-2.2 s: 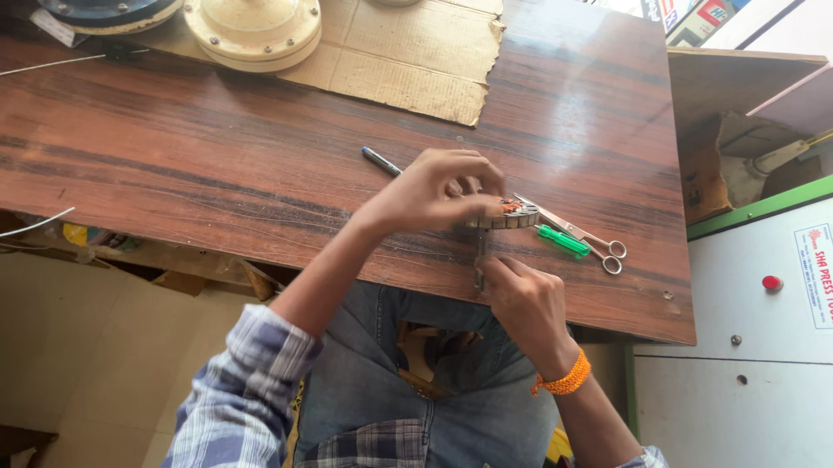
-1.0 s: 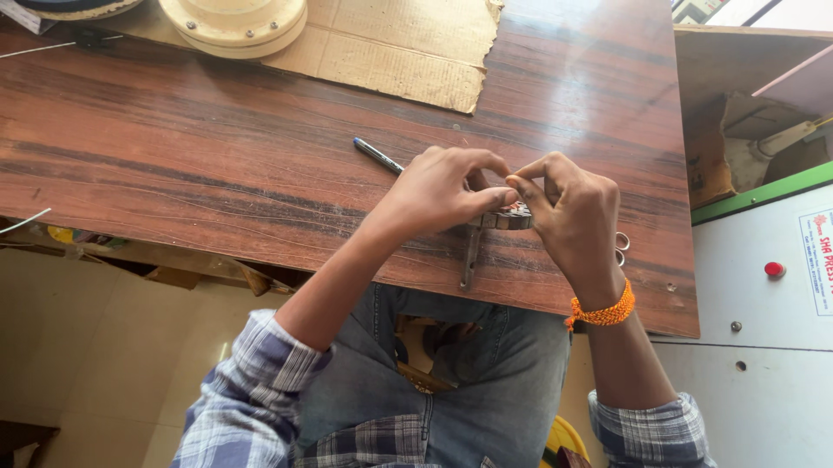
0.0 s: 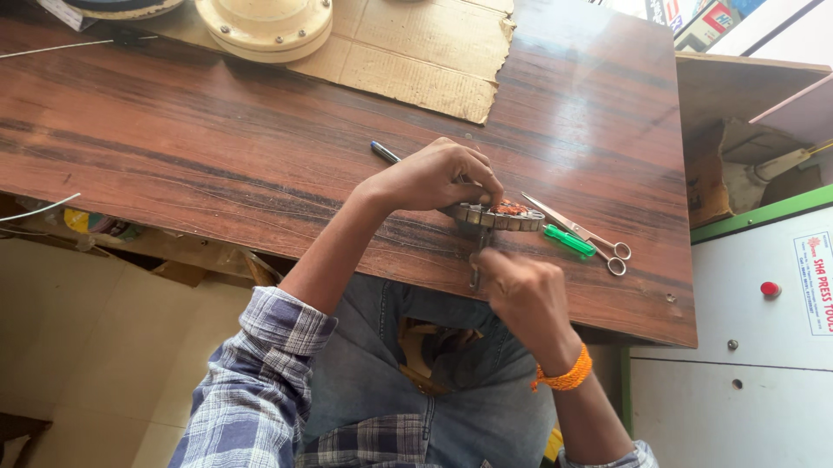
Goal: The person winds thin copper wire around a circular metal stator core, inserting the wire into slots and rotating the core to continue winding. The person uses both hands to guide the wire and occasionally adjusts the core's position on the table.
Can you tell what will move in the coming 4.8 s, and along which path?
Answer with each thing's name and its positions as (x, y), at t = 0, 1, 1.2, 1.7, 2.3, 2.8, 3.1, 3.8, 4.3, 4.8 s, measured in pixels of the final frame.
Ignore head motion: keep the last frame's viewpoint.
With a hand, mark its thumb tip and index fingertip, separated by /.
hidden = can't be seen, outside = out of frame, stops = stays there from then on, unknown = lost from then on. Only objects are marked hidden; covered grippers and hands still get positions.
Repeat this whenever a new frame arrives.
circular metal stator core with shaft: (492, 216) (505, 219) (500, 219) (501, 219) (498, 216) (480, 215) (493, 214) (512, 213) (505, 218) (506, 219)
thin copper wire: (482, 244) (529, 216) (533, 204) (518, 190) (518, 188) (495, 218) (498, 229) (503, 248) (538, 235) (525, 181)
left hand: (489, 201)/(502, 197) (497, 235)/(515, 203) (490, 234)/(517, 201) (490, 228)/(523, 204) (520, 193)/(514, 187) (489, 206)/(504, 196) (489, 204)/(506, 196) (512, 247)/(530, 185) (501, 236)/(520, 201) (527, 209)/(513, 184)
right hand: (485, 270)/(477, 262) (536, 216)/(534, 210) (541, 203)/(540, 196) (524, 183)/(522, 179) (526, 185)/(528, 183) (506, 232)/(504, 222) (511, 242)/(506, 236) (507, 267)/(506, 262) (547, 239)/(552, 238) (533, 175)/(541, 176)

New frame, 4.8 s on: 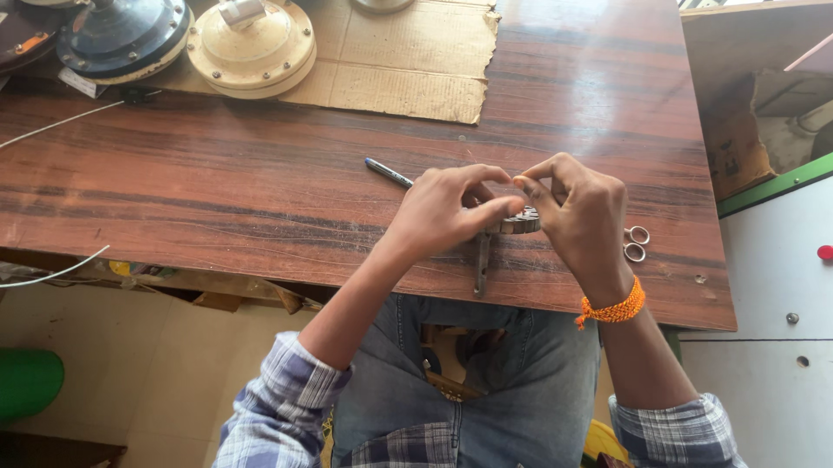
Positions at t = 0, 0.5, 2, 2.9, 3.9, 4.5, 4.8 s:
circular metal stator core with shaft: (500, 221) (479, 220) (499, 222) (493, 219) (487, 218) (496, 217) (500, 222)
thin copper wire: (513, 181) (495, 219) (526, 264) (503, 177) (488, 227) (489, 253) (509, 268)
left hand: (517, 209)/(504, 184) (480, 204)/(497, 195) (504, 241)/(514, 206) (506, 236)/(496, 175) (487, 210)/(502, 200) (493, 200)/(503, 186) (502, 239)/(527, 206)
right hand: (520, 174)/(528, 173) (509, 227)/(504, 216) (539, 275)/(532, 266) (504, 171)/(515, 170) (501, 238)/(494, 230) (498, 274)/(494, 269) (521, 281)/(516, 270)

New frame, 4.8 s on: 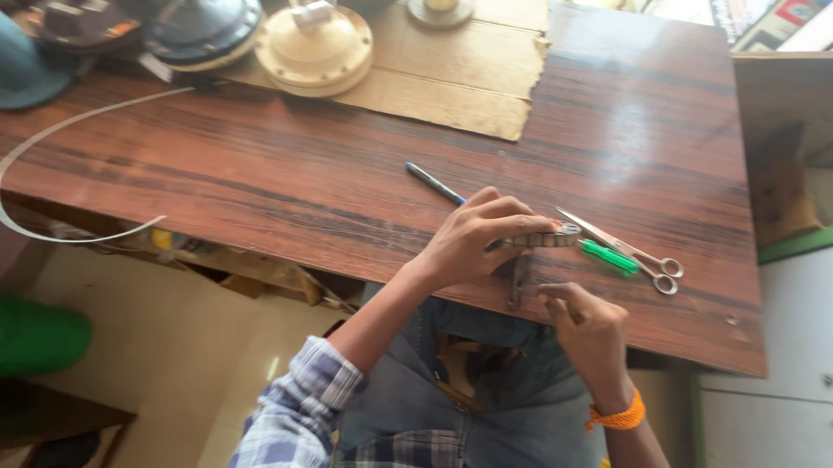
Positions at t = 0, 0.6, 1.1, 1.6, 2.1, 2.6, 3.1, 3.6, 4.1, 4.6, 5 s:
circular metal stator core with shaft: (532, 237) (523, 231) (525, 226) stops
thin copper wire: (536, 282) (533, 287) (526, 300) (541, 297) (554, 286) (569, 274) (587, 285) (579, 277) (578, 279) (572, 278) (581, 278)
left hand: (535, 252)/(564, 221) (528, 254)/(544, 211) (466, 212)/(485, 205) (403, 210)/(443, 203) (396, 196)/(444, 196) (401, 186)/(451, 190) (436, 195)/(473, 198) (434, 167)/(451, 168) (425, 165)/(442, 178) (410, 168)/(430, 180) (405, 163)/(423, 176)
right hand: (547, 296)/(544, 285) (545, 306)/(540, 292) (538, 314)/(535, 306) (552, 300)/(555, 304) (560, 294)/(568, 317) (582, 285)/(575, 275) (599, 278)/(585, 303) (582, 283)/(587, 309) (585, 284)/(581, 311) (580, 284)/(576, 304) (588, 279)/(580, 284)

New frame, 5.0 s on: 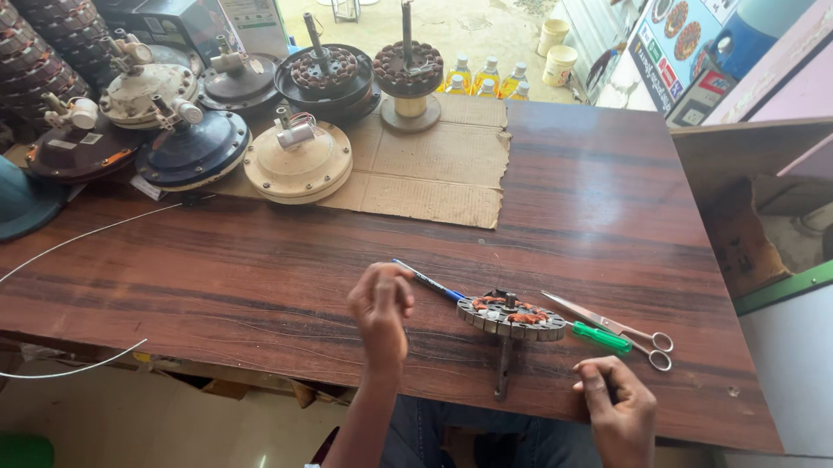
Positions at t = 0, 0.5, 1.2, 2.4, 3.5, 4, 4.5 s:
thin copper wire: (577, 364) (595, 346) (547, 354) (556, 352) (522, 270) (516, 272) (563, 305)
left hand: (391, 268)/(409, 278) (412, 267)/(429, 279) (470, 332)/(480, 298) (516, 333)/(521, 314) (510, 335)/(513, 311) (533, 301)/(508, 266) (505, 302)/(516, 298)
right hand: (584, 365)/(577, 370) (611, 346)/(594, 356) (554, 359)/(546, 361) (587, 364)/(565, 355) (561, 291)/(530, 261) (552, 311)/(524, 266) (582, 313)/(571, 301)

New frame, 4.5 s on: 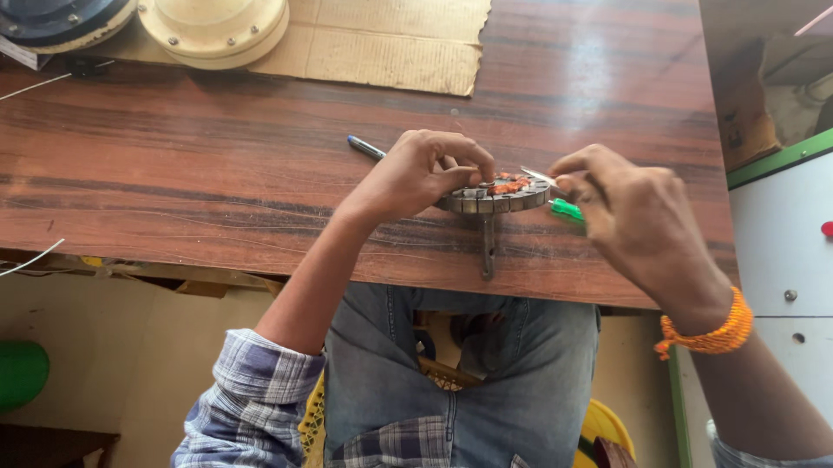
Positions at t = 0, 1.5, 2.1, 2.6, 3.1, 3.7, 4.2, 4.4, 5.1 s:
circular metal stator core with shaft: (493, 195) (520, 197) (494, 206) (497, 208) (493, 205) (487, 204) (487, 205) (492, 207) (500, 208)
thin copper wire: (544, 175) (507, 250) (554, 266) (536, 173) (514, 187) (482, 232) (483, 232) (486, 244) (555, 248)
left hand: (477, 176)/(490, 172) (537, 238)/(542, 167) (482, 226)/(500, 186) (493, 230)/(501, 186) (504, 180)/(517, 171) (474, 184)/(498, 181) (490, 184)/(485, 186) (512, 188)/(480, 188) (491, 229)/(501, 194)
right hand: (566, 181)/(554, 169) (532, 271)/(507, 253) (599, 290)/(562, 272) (580, 206)/(544, 175) (547, 206)/(517, 189) (500, 255)/(484, 231) (502, 257)/(482, 239) (500, 267)/(481, 248) (578, 259)/(560, 253)

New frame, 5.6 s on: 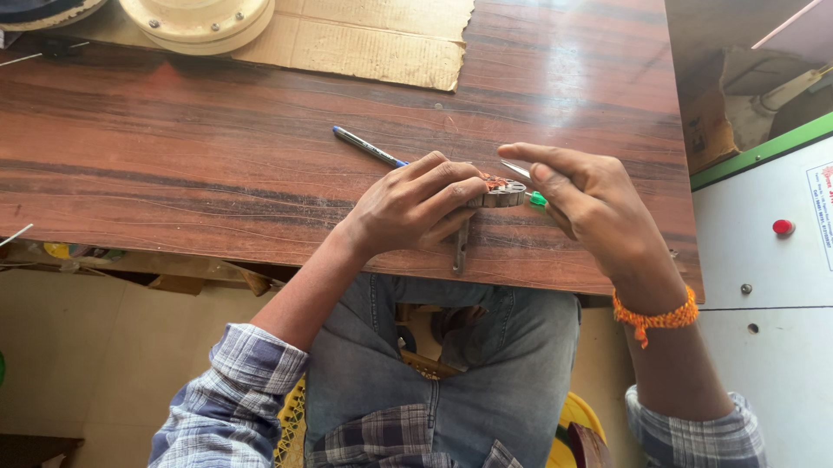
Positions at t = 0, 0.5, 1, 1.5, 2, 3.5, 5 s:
circular metal stator core with shaft: (482, 194) (475, 192) (461, 191) (468, 191) (479, 195) (458, 194) (477, 193)
thin copper wire: (500, 155) (520, 157) (470, 205) (464, 222) (530, 235) (465, 197) (501, 154)
left hand: (476, 215)/(482, 182) (486, 170)/(497, 164) (471, 179)/(484, 171) (468, 176)/(482, 168) (478, 213)/(492, 176) (463, 182)/(480, 170) (466, 213)/(478, 180)
right hand: (536, 172)/(508, 156) (533, 151)/(530, 150) (478, 216)/(476, 211) (468, 240)/(463, 231) (540, 240)/(537, 233) (474, 211)/(469, 202) (505, 147)/(507, 144)

